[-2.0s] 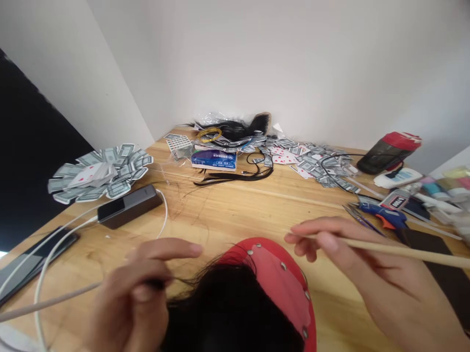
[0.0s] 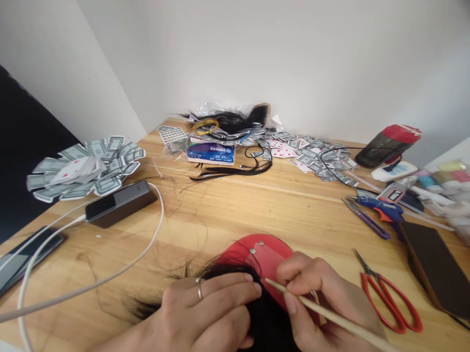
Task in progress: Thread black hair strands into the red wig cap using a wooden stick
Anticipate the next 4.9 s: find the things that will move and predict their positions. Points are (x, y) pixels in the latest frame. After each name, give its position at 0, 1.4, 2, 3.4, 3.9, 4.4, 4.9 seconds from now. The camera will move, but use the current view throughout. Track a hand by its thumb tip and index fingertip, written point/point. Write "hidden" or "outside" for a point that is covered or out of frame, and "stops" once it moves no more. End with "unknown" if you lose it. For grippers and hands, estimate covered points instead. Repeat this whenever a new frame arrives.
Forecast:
long wooden stick: (332, 316) (384, 261) (365, 248) (347, 243) (351, 249) (337, 241) (361, 256)
left hand: (250, 331)/(241, 322) (253, 269)/(254, 286) (242, 285)/(242, 291) (243, 277)/(243, 278) (254, 269)/(247, 275) (233, 284)/(245, 279) (247, 263)/(241, 281)
right hand: (287, 287)/(292, 305) (282, 263)/(291, 280) (280, 261)/(289, 275) (283, 255)/(288, 263) (280, 263)/(288, 264) (283, 251)/(287, 257) (281, 272)/(291, 274)

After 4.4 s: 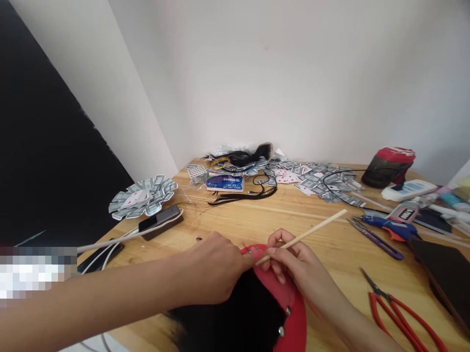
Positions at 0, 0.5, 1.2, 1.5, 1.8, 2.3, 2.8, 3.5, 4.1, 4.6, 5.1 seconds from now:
long wooden stick: (302, 237) (311, 243) (320, 246) (318, 243) (318, 244) (331, 258) (312, 238) (307, 233) (302, 231) (296, 232) (312, 238)
left hand: (233, 271)/(243, 270) (237, 246)/(236, 263) (242, 288)/(246, 290) (244, 289)/(245, 292) (246, 290)/(244, 291) (243, 289)/(242, 291) (242, 285)/(242, 289) (244, 264)/(246, 277) (228, 274)/(240, 279) (227, 281)/(233, 303) (232, 255)/(245, 271)
right hand: (265, 244)/(270, 251) (260, 254)/(270, 260) (263, 255)/(266, 265) (263, 253)/(267, 265) (262, 253)/(266, 263) (261, 260)/(266, 267) (262, 251)/(268, 264) (261, 246)/(271, 259) (263, 241)/(272, 255) (262, 238)/(271, 254) (269, 249)/(273, 265)

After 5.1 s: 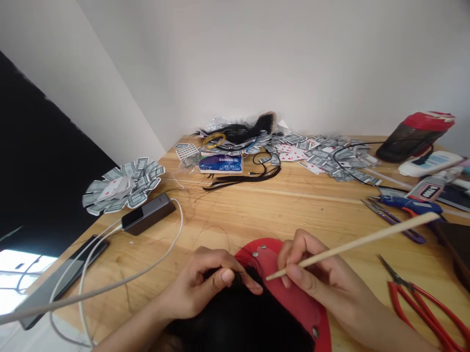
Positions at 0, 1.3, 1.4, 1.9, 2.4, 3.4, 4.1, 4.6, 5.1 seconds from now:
long wooden stick: (352, 245) (358, 269) (358, 272) (354, 245) (367, 253) (343, 239) (349, 237) (372, 216) (376, 303)
small bundle of black hair strands: hidden hidden hidden hidden (227, 264) (232, 261) (231, 264) (184, 220) hidden
left hand: (238, 274)/(256, 290) (235, 273)/(256, 289) (234, 273)/(255, 289) (231, 263)/(246, 276) (221, 258)/(230, 275) (229, 252)/(229, 272) (230, 257)/(235, 275) (190, 202)/(185, 213) (217, 283)/(221, 282)
right hand: (288, 260)/(292, 277) (286, 269)/(294, 284) (287, 270)/(296, 285) (289, 260)/(298, 272) (283, 261)/(289, 277) (281, 255)/(288, 280) (283, 250)/(298, 276) (312, 208)/(323, 220) (286, 282)/(295, 296)

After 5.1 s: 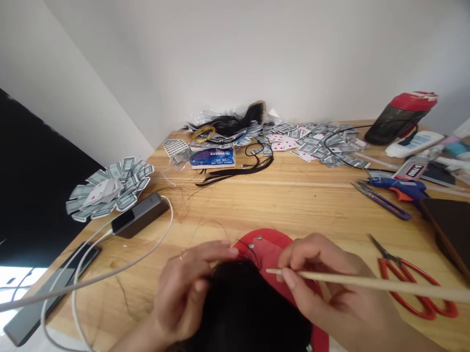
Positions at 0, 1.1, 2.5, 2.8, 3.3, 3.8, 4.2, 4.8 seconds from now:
long wooden stick: (369, 283) (356, 274) (347, 227) (333, 225) (329, 226) (357, 232) (356, 240) (353, 235)
small bundle of black hair strands: hidden hidden hidden hidden hidden (225, 265) (225, 266) (213, 259)
left hand: (211, 280)/(216, 278) (234, 312)/(243, 313) (247, 272)/(251, 284) (233, 284)/(238, 302) (234, 293)/(247, 315) (222, 258)/(233, 277) (223, 258)/(233, 278) (208, 252)/(212, 270)
right hand: (282, 270)/(291, 283) (280, 262)/(291, 281) (273, 241)/(285, 259) (276, 238)/(286, 253) (276, 238)/(285, 251) (281, 249)/(288, 264) (284, 246)/(290, 264) (276, 247)/(284, 263)

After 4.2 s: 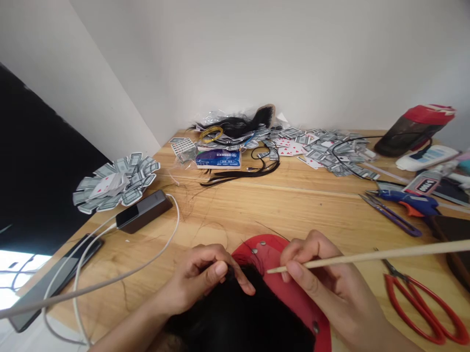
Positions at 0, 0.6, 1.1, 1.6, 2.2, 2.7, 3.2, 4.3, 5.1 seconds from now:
long wooden stick: (369, 256) (366, 250) (359, 249) (369, 253) (364, 252) (351, 245) (344, 238) (367, 235) (386, 290)
small bundle of black hair strands: (229, 271) (218, 262) (215, 256) (216, 254) (212, 255) (214, 250) (220, 254) (199, 240) hidden
left hand: (228, 263)/(236, 283) (213, 255)/(216, 274) (212, 248)/(216, 267) (212, 246)/(216, 265) (208, 246)/(208, 267) (210, 243)/(211, 261) (218, 246)/(216, 262) (208, 216)/(204, 232) (208, 305)/(221, 304)
right hand: (291, 256)/(296, 275) (283, 255)/(290, 272) (284, 256)/(289, 274) (283, 256)/(284, 274) (282, 258)/(283, 273) (284, 254)/(287, 270) (284, 252)/(292, 269) (294, 233)/(309, 256) (285, 273)/(294, 292)

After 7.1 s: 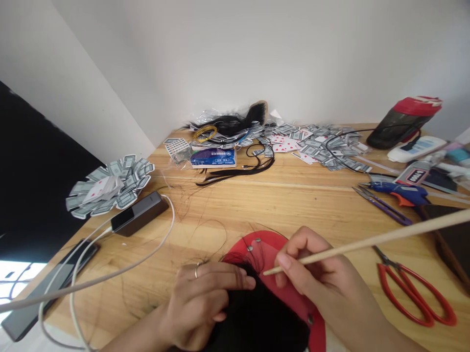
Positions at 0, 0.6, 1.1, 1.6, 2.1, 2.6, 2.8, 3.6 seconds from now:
long wooden stick: (367, 242) (347, 232) (342, 232) (332, 229) (324, 230) (333, 234) (338, 237) (340, 239)
small bundle of black hair strands: hidden hidden hidden hidden hidden (212, 268) (215, 261) (201, 255)
left hand: (225, 320)/(234, 317) (259, 284)/(246, 313) (252, 271)/(252, 286) (236, 285)/(244, 294) (219, 313)/(206, 338) (210, 261)/(213, 279) (211, 253)/(214, 270) (199, 246)/(197, 264)
right hand: (275, 250)/(287, 272) (274, 244)/(284, 263) (274, 245)/(284, 260) (279, 239)/(285, 256) (278, 239)/(286, 252) (279, 247)/(283, 257) (277, 251)/(282, 262) (276, 248)/(285, 263)

